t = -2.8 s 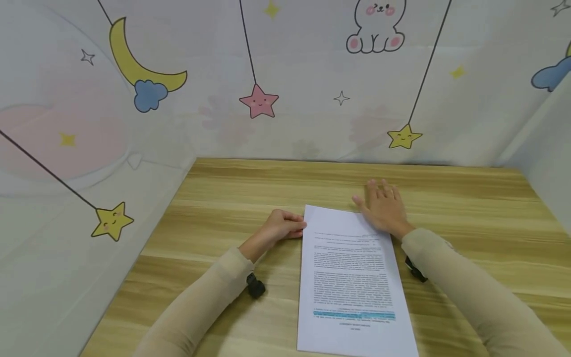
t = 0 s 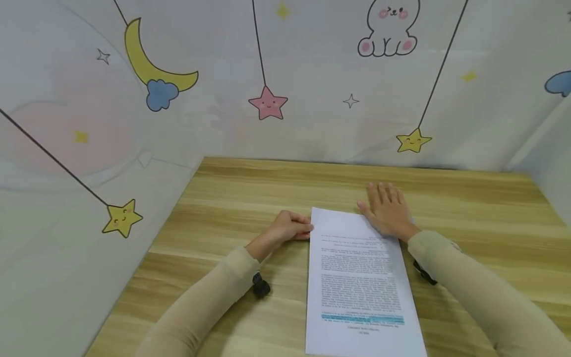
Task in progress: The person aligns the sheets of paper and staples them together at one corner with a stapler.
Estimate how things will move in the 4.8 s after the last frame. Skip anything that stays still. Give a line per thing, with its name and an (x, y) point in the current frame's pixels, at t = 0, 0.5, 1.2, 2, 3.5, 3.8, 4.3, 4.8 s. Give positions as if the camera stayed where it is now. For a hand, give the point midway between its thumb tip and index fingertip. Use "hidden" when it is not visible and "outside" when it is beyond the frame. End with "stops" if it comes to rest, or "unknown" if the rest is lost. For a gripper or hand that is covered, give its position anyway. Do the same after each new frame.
small light blue stapler: hidden hidden (403, 222) (403, 222) (413, 226) (424, 224) (457, 235) hidden
right hand: (359, 192) (369, 183) (378, 177) (388, 192) (404, 221) (416, 220) (447, 232) unknown

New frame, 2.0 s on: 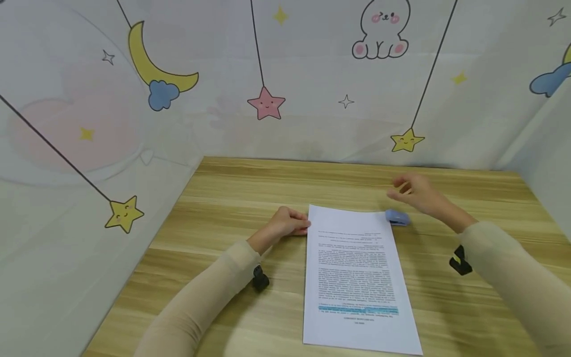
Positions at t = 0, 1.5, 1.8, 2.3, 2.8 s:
small light blue stapler: (397, 217) (406, 222) (416, 219) (447, 230) hidden
right hand: (382, 189) (397, 217) (409, 216) (438, 227) unknown

